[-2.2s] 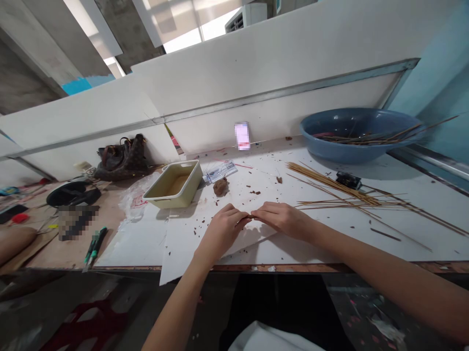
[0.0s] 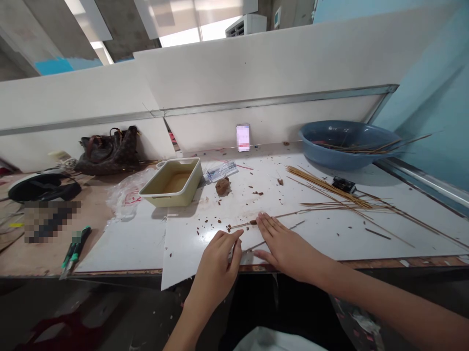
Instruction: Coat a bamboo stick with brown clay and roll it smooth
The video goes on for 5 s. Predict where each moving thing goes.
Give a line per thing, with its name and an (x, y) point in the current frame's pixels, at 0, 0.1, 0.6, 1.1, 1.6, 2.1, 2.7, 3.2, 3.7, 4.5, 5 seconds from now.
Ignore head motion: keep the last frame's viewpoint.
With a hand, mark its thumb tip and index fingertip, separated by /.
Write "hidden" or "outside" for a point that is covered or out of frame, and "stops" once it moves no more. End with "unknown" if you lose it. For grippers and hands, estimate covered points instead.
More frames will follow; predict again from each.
bamboo stick coated with brown clay: (258, 221) (257, 215) (262, 221) (262, 223) (267, 223) (267, 222) (265, 224) (263, 226) (255, 215) (257, 216) (260, 215)
left hand: (238, 243)/(246, 232) (239, 243)/(248, 231) (250, 250)/(257, 230) (258, 247)/(260, 221) (256, 233)/(260, 222) (257, 225)/(262, 232) (257, 224)/(258, 223) (256, 226)/(257, 229) (246, 216)/(250, 214) (253, 216)/(259, 218) (253, 215)/(259, 219)
right hand: (253, 252)/(254, 219) (247, 238)/(252, 210) (270, 258)/(269, 219) (259, 250)/(259, 219) (275, 225)/(269, 223) (272, 224)/(271, 228) (271, 223)/(267, 226) (271, 225)/(267, 228) (260, 214)/(259, 213) (260, 215)/(260, 218) (265, 215)/(263, 214)

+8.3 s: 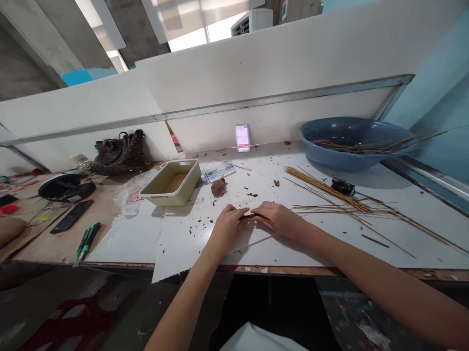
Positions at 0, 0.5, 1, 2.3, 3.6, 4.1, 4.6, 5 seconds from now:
left hand: (249, 219)/(253, 214) (249, 219)/(252, 219) (249, 219)/(251, 221) (258, 233)/(255, 214) (264, 234)/(261, 209) (257, 231)/(254, 211) (251, 229)/(248, 212) (251, 234)/(248, 217)
right hand: (253, 220)/(249, 218) (254, 219)/(249, 219) (252, 220)/(249, 221) (248, 240)/(251, 216) (244, 229)/(249, 211) (247, 232)/(248, 211) (246, 233)/(249, 211) (249, 243)/(252, 216)

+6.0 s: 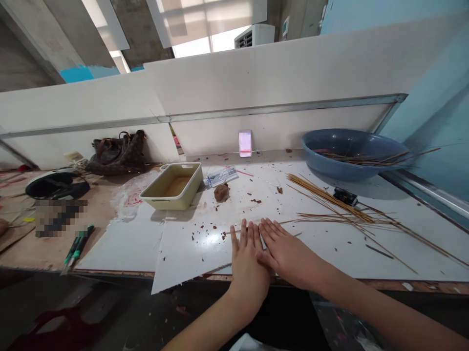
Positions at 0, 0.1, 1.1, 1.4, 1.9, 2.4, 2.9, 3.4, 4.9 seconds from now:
left hand: (268, 248)/(262, 224) (267, 250)/(261, 226) (263, 254)/(255, 231) (268, 245)/(262, 221) (267, 248)/(259, 227) (263, 245)/(257, 227) (255, 245)/(253, 227) (262, 248)/(261, 230) (259, 250)/(257, 232)
right hand: (253, 253)/(256, 226) (254, 258)/(258, 228) (258, 262)/(261, 230) (253, 248)/(256, 221) (256, 256)/(261, 227) (258, 260)/(261, 229) (265, 265)/(262, 231) (258, 267)/(257, 231) (267, 264)/(266, 230)

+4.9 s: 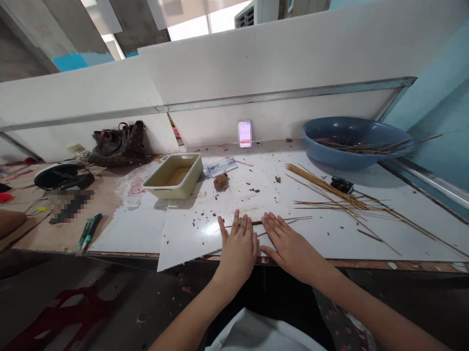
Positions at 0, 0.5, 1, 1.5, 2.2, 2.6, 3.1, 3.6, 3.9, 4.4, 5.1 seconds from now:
bamboo stick coated with brown clay: (259, 222) (258, 223) (261, 223) (259, 223) (259, 222) (254, 213) (254, 214) (257, 214) stops
left hand: (255, 235)/(254, 219) (261, 236)/(261, 218) (250, 231)/(251, 214) (225, 225)/(230, 227) (220, 221)/(226, 224) (221, 217)/(225, 216) (250, 219)/(248, 207) (251, 221)/(254, 208) (256, 227)/(256, 211) (255, 231)/(255, 209) (254, 237)/(255, 215)
right hand: (262, 248)/(262, 217) (253, 249)/(254, 220) (271, 227)/(266, 218) (287, 221)/(285, 221) (290, 219)/(291, 223) (281, 212)/(281, 214) (257, 221)/(254, 206) (268, 217)/(256, 213) (262, 224)/(253, 213) (252, 228)/(252, 210) (252, 242)/(252, 215)

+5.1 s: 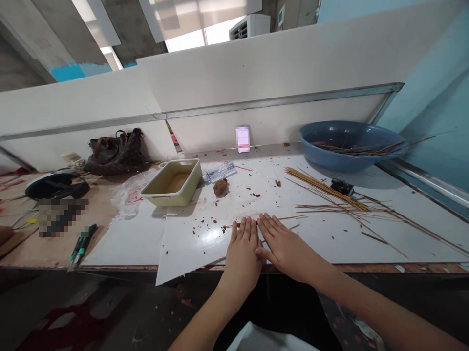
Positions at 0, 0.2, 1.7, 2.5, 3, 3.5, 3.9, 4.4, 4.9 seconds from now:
bamboo stick coated with brown clay: (259, 221) (258, 220) (258, 221) (258, 202) stops
left hand: (256, 242)/(256, 220) (256, 238)/(255, 218) (237, 225)/(240, 221) (248, 218)/(248, 211) (252, 205)/(251, 204) (253, 204)/(256, 205) stops
right hand: (255, 248)/(254, 219) (254, 245)/(254, 218) (275, 220)/(270, 217) (266, 201)/(266, 203) (267, 202)/(264, 203) (267, 202)/(264, 201) (268, 204)/(262, 200) (268, 207)/(260, 203) (267, 207)/(260, 199)

